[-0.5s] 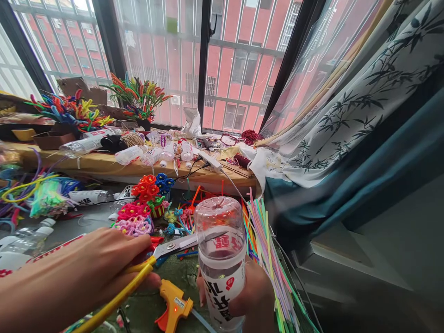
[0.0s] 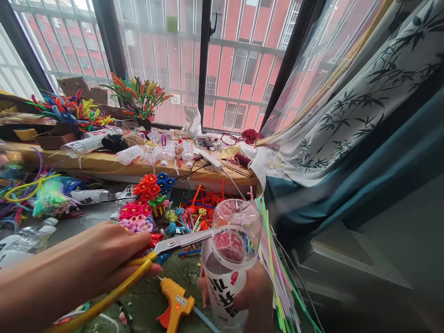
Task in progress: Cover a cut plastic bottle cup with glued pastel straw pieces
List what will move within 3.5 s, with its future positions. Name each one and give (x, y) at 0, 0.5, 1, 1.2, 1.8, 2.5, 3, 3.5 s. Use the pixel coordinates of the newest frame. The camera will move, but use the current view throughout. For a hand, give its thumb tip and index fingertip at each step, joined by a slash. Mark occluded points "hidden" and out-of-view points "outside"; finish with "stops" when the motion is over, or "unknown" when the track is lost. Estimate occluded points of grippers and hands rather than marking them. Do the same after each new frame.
yellow-handled scissors: (154, 252) (159, 284) (163, 312) (163, 312) (164, 313) (159, 310) (179, 282) (187, 316)
clear plastic bottle with red and white label: (226, 280) (208, 299) (210, 331) (210, 328) (208, 332) (207, 326) (206, 325) (205, 320)
clear plastic bottle-base cup: hidden (220, 258) (222, 283) (225, 284) (224, 283) (226, 277) (228, 276) (241, 298)
right hand: (234, 323)/(212, 294) outside/(197, 272) (221, 320)/(226, 251) (218, 301)/(224, 255) (222, 293)/(225, 256) (236, 273)/(228, 258) (243, 275)/(231, 257) (260, 300)/(236, 279)

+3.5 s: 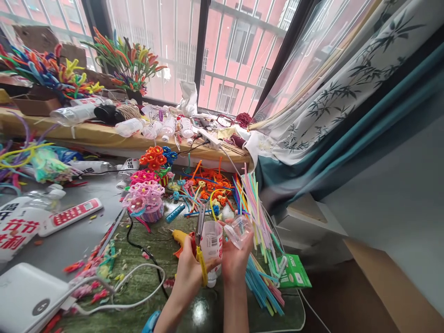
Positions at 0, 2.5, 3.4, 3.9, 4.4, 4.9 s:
yellow-handled scissors: (198, 246) (170, 230) hidden hidden (168, 242) (168, 264)
clear plastic bottle with red and white label: (212, 247) (192, 222) (226, 132) hidden hidden hidden
clear plastic bottle-base cup: (238, 231) hidden hidden hidden (206, 232) (208, 234)
left hand: (219, 256)/(202, 243) (190, 228)/(179, 224) unknown

